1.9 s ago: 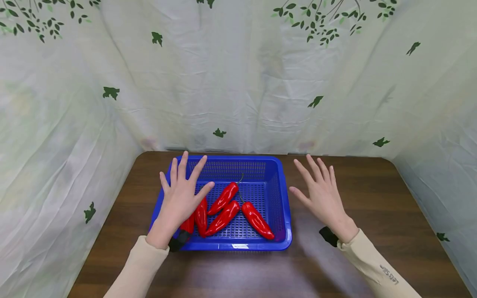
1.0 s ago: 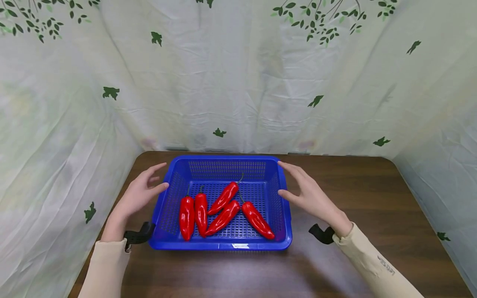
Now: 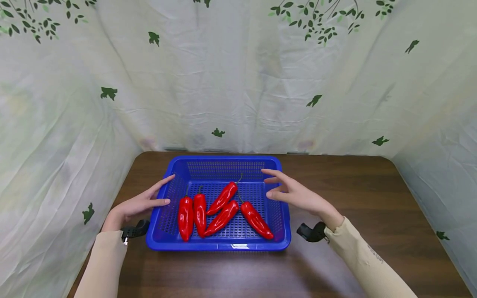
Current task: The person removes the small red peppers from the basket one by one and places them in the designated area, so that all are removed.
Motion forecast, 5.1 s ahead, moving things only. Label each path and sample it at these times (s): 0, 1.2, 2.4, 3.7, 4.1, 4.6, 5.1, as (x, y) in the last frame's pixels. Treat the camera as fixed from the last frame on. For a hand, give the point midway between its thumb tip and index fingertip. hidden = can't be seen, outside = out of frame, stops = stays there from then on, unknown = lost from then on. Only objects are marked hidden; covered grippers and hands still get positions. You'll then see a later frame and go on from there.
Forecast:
small red pepper: (256, 221) (256, 221) (255, 221) (253, 219) (250, 211) (253, 203) (259, 199)
right hand: (257, 183) (238, 189) (232, 208) (236, 207) (237, 195) (242, 185) (248, 179)

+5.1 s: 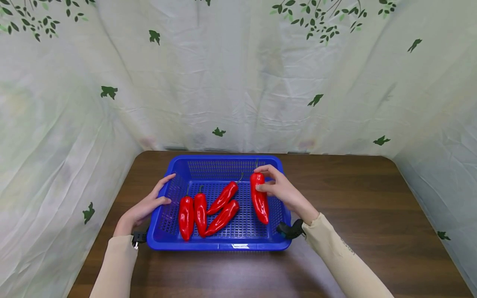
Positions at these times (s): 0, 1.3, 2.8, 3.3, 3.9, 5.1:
small red pepper: (260, 199) (284, 196) (304, 196) (304, 198) (302, 201) (302, 203)
right hand: (249, 179) (274, 175) (297, 177) (297, 180) (295, 184) (293, 185)

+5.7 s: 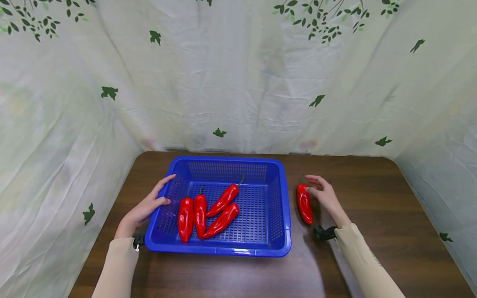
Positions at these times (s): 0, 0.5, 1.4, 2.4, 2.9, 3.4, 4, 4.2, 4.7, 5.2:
small red pepper: (223, 222) (223, 222) (223, 222) (223, 222) (223, 222) (223, 222) (223, 222) (221, 221) (225, 219) (229, 213)
right hand: (300, 182) (297, 176) (280, 172) (246, 179) (237, 184) (230, 196) (222, 205) (222, 207) (224, 203) (225, 195)

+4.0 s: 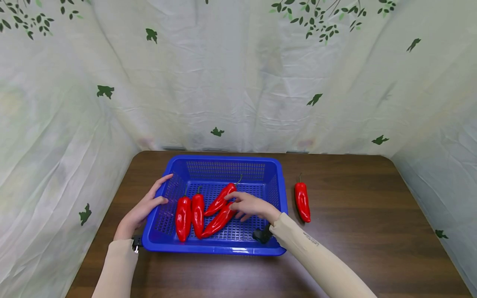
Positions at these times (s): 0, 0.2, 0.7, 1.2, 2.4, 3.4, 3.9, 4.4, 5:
small red pepper: (220, 220) (219, 221) (223, 219) (227, 213) (241, 201) (263, 193) (277, 191) (290, 191) (304, 192)
right hand: (220, 204) (220, 206) (222, 202) (223, 195) (232, 182) (255, 174) (268, 174) (282, 173) (297, 173)

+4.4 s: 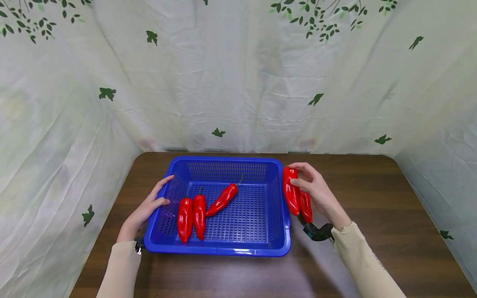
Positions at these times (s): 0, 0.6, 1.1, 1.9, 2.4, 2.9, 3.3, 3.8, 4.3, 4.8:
small red pepper: (291, 191) (306, 192) (315, 194) (320, 198) (320, 201) stops
right hand: (283, 173) (298, 174) (308, 177) (314, 181) (314, 184) (311, 186) (311, 188) (310, 188) (309, 188) (312, 185)

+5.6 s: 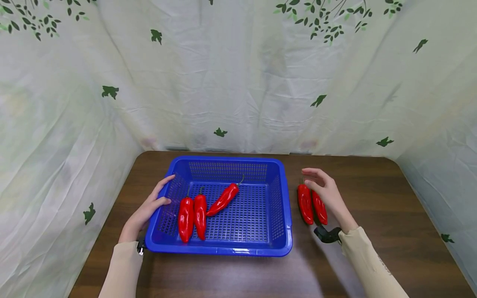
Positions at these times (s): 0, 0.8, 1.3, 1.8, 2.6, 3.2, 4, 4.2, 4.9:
right hand: (297, 175) (263, 178) (246, 177) (236, 179) (227, 184) (224, 188) (220, 192) (220, 195) (217, 188)

